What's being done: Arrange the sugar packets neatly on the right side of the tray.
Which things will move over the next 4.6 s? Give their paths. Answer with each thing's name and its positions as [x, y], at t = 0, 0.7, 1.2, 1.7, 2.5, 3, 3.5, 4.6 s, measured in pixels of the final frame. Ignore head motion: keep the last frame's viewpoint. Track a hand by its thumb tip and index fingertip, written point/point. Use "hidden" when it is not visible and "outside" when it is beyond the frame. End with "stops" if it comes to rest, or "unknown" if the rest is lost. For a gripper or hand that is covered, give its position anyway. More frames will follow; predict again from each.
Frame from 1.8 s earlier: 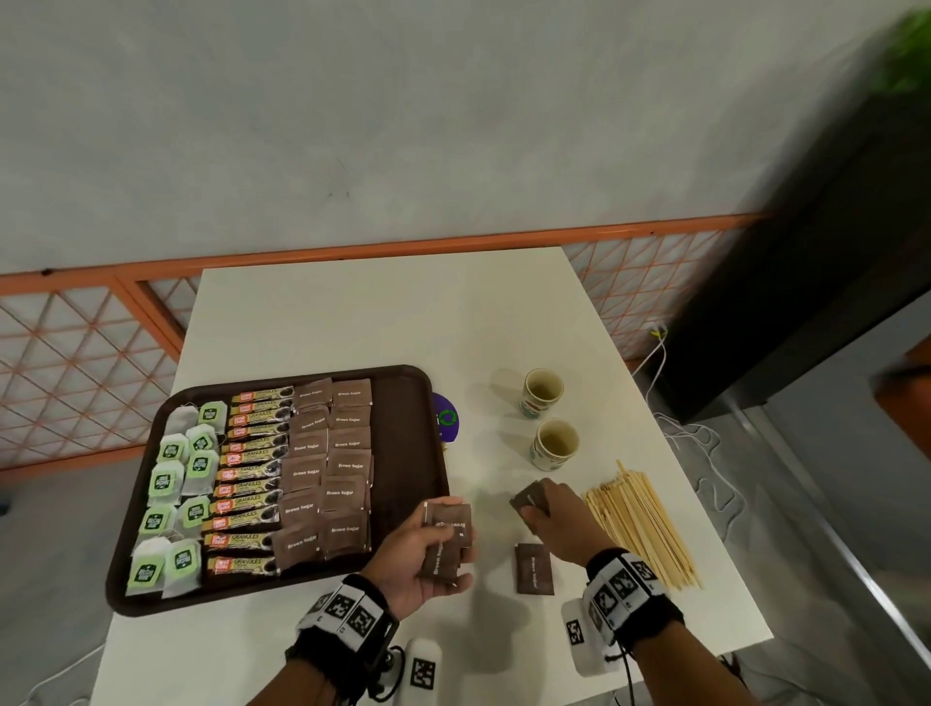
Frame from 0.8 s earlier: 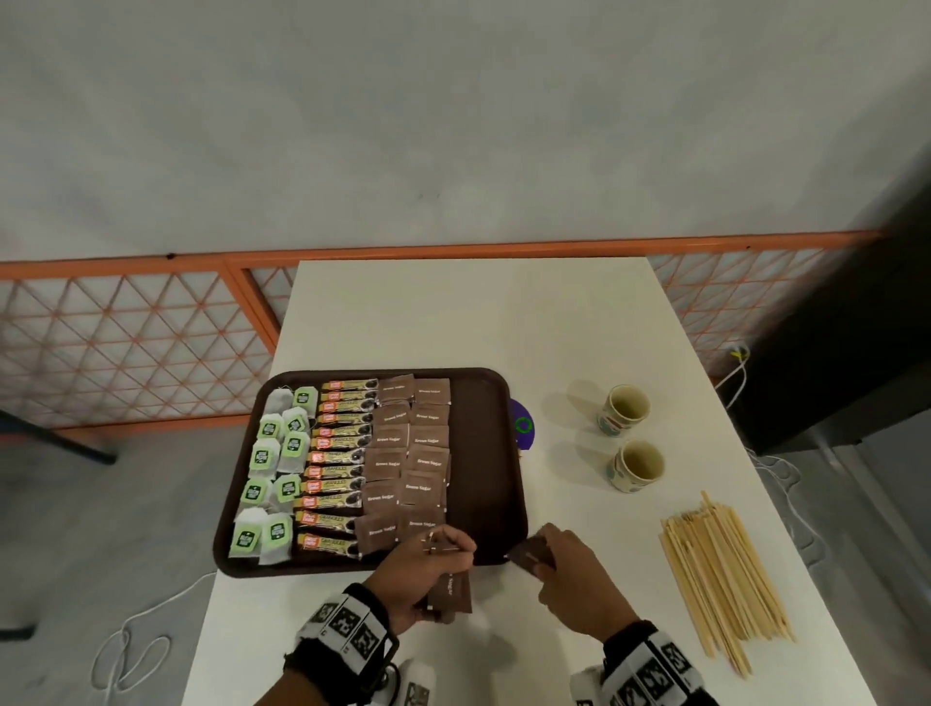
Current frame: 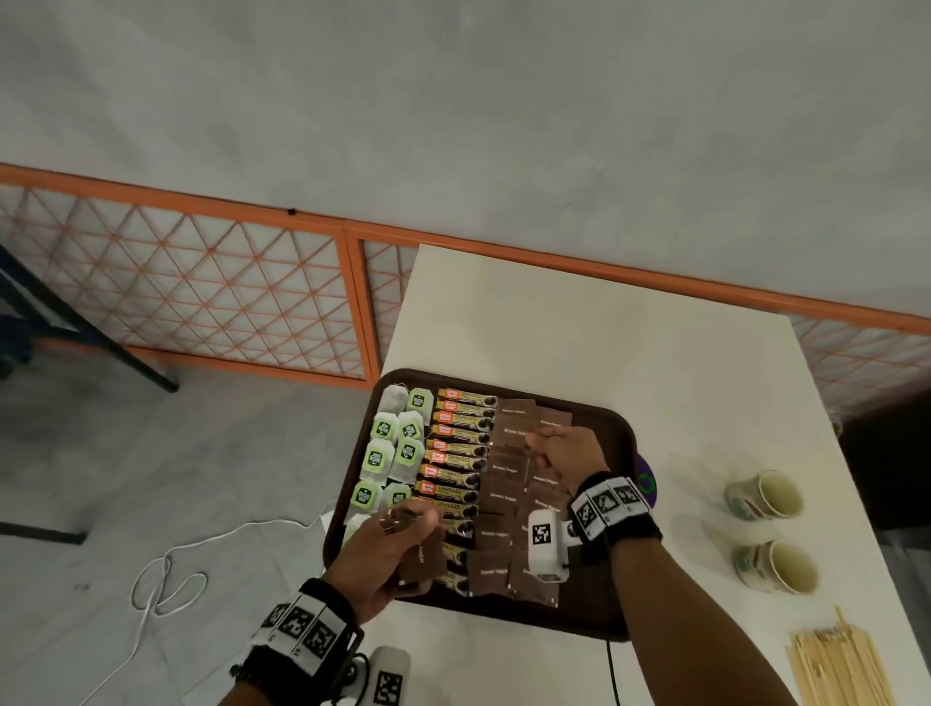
stack of brown sugar packets: [420, 553] [453, 532] [443, 547] [435, 540] [435, 540] [460, 530] [441, 517] [465, 539]
brown sugar packet: hidden [487, 496] [545, 456] [545, 454] stops
brown sugar packet: hidden hidden hidden hidden hidden [488, 524] [497, 502] [504, 463]
left hand: [439, 517]/[442, 516] [469, 495]/[474, 473] [467, 527]/[465, 511] [457, 517]/[462, 506] [451, 499]/[459, 499] [469, 513]/[487, 496] [473, 521]/[472, 500] [475, 514]/[475, 505]
right hand: [529, 440]/[530, 445] [498, 498]/[499, 515] [564, 456]/[561, 460] [506, 439]/[509, 435] [535, 450]/[562, 446] [474, 542]/[498, 535] [508, 505]/[509, 511] [565, 484]/[564, 491]

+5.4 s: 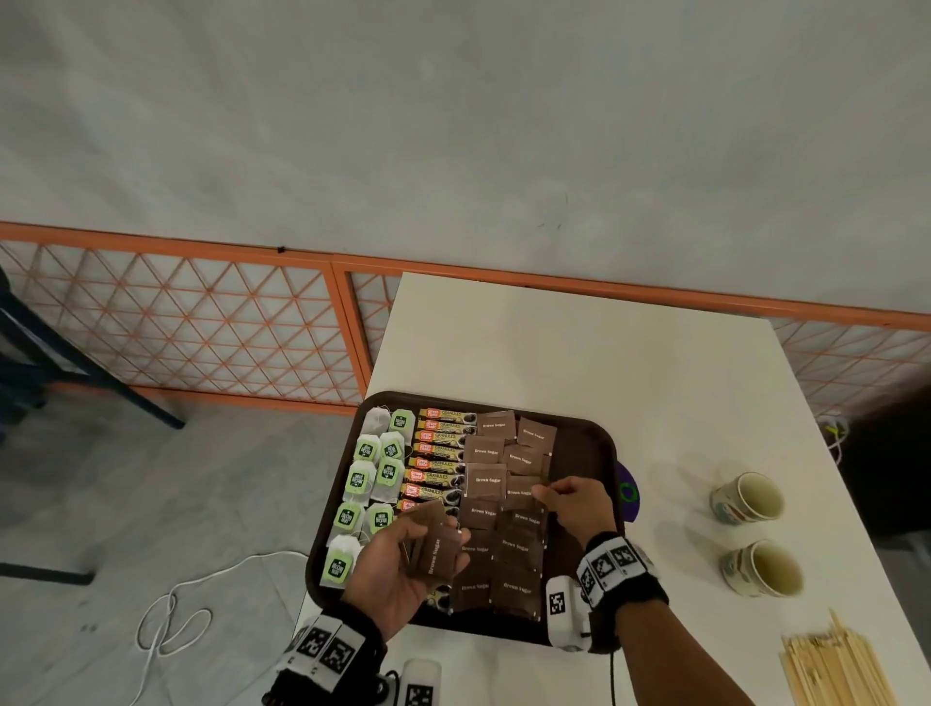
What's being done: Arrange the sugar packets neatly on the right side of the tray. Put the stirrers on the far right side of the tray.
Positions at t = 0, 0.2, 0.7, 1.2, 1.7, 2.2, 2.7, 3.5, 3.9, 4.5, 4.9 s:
stack of brown sugar packets: [433, 546] [443, 540] [443, 546] [398, 545] [438, 570] [446, 574] [425, 578] [464, 589] hidden hidden hidden
brown sugar packet: hidden hidden hidden hidden [473, 567] [481, 557] [516, 522] [512, 521] [512, 521] hidden hidden
brown sugar packet: hidden hidden hidden hidden hidden hidden hidden [473, 576] [480, 538] stops
bunch of wooden stirrers: [839, 670] [839, 670] [839, 670] [839, 670] [839, 670] [839, 670] [839, 670] [839, 670] [839, 670] [839, 670] outside
left hand: [426, 530]/[445, 510] [432, 531]/[449, 504] [463, 559]/[467, 532] [389, 515]/[420, 522] [456, 565]/[460, 558] [474, 576]/[470, 567] [423, 538]/[453, 553] [461, 596]/[466, 596] [425, 548]/[418, 559] [597, 615]/[582, 627] outside
right hand: [535, 489]/[544, 496] [536, 488]/[543, 494] [473, 588]/[486, 582] [493, 517]/[500, 527] [478, 548]/[476, 555] [488, 570]/[489, 567] [527, 522]/[541, 527] [483, 587]/[480, 592] [492, 539]/[499, 551] outside [812, 696]/[882, 682]

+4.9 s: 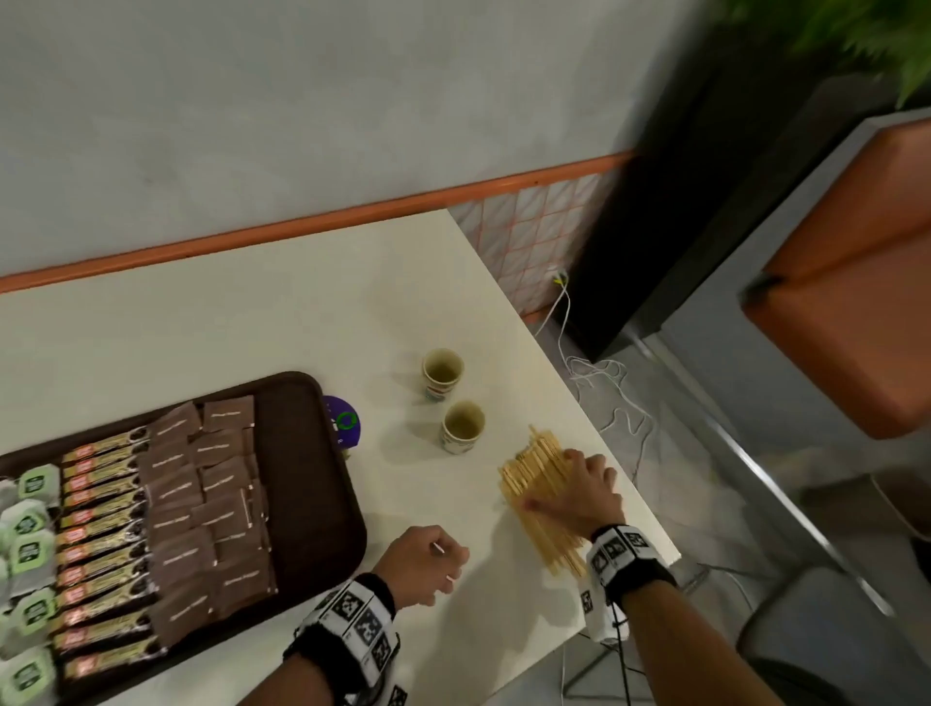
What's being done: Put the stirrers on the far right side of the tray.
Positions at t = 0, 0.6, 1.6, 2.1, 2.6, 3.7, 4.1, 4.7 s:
bunch of wooden stirrers: [544, 495] [517, 511] [500, 478] [556, 485] [578, 503] [547, 470] [522, 426] [420, 473]
left hand: [468, 553]/[460, 560] [494, 520]/[503, 529] [495, 485]/[505, 494] [486, 493]/[491, 500] [520, 525]/[517, 504] [496, 467]/[493, 459] [456, 453]/[497, 495] [405, 471]/[454, 461]
right hand: [515, 502]/[564, 459] [499, 550]/[534, 490] [502, 497]/[511, 488] [543, 495]/[540, 502] [569, 512]/[564, 511] [526, 447]/[524, 470] [478, 411]/[494, 433] [350, 499]/[375, 502]

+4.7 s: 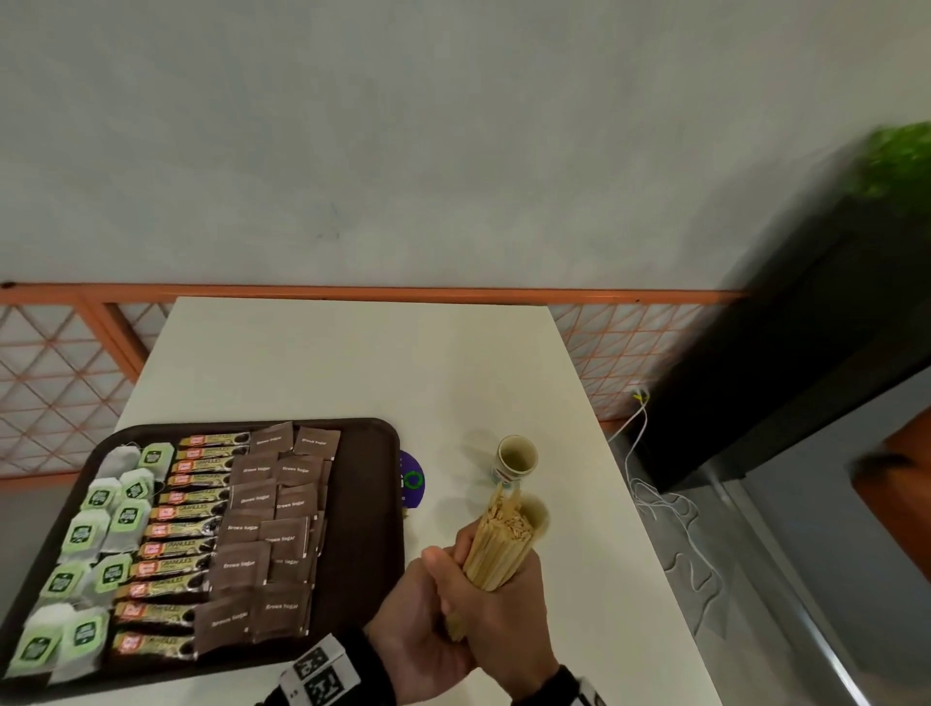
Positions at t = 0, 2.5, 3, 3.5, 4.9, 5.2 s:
bunch of wooden stirrers: [492, 556] [297, 583] [365, 541] [356, 537] [367, 468] [367, 468]
dark brown serving tray: [221, 547] [221, 547] [221, 547] [221, 547] [258, 509] [271, 460]
left hand: [476, 549]/[522, 555] [284, 494]/[280, 493] [184, 625]/[178, 636] [175, 629]/[170, 639] [28, 612]/[40, 606] [67, 539]/[72, 530]
right hand: [422, 561]/[445, 572] [276, 627]/[277, 624] [339, 562]/[369, 560] [345, 569]/[382, 538] [413, 565]/[410, 570] [400, 526]/[402, 520]

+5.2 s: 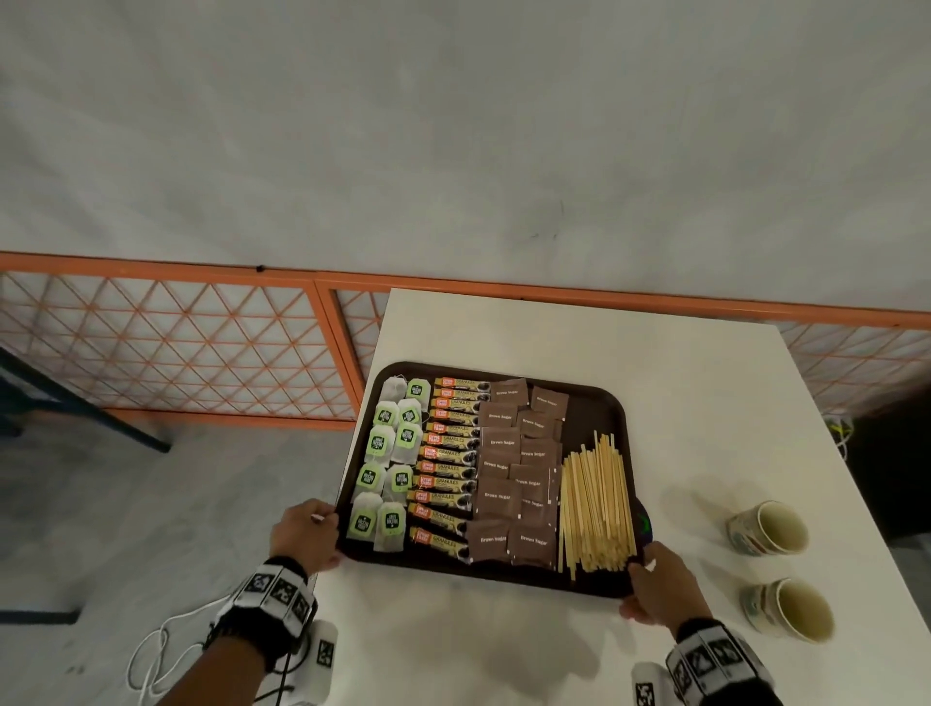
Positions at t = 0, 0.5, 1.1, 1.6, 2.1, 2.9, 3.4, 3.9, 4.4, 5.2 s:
dark brown serving tray: [492, 475] [486, 470] [481, 467] [474, 474] [467, 470] [486, 473] stops
patterned paper cup: [788, 610] [788, 610] [788, 610] [788, 610] [679, 506] [667, 451] [667, 451] [667, 451] [658, 449] [666, 455]
patterned paper cup: [768, 530] [768, 530] [768, 530] [768, 530] [768, 530] [740, 536] [659, 513] [655, 515] [655, 515] [655, 498]
left hand: [334, 526]/[339, 519] [334, 521]/[341, 519] [336, 534]/[337, 536] [328, 524]/[324, 539] [369, 545]/[339, 557] [723, 563]/[719, 522] [640, 575]/[635, 552] [621, 578]/[631, 569] [627, 579]/[627, 564] [617, 578]/[626, 571]
right hand: [632, 578]/[633, 571] [637, 563]/[635, 560] [683, 632]/[681, 653] [774, 649]/[836, 608] [673, 519]/[689, 477] [730, 557]/[739, 509] [656, 537]/[670, 496] [676, 540]/[705, 477] [647, 459]/[670, 430] [643, 508]/[689, 466]

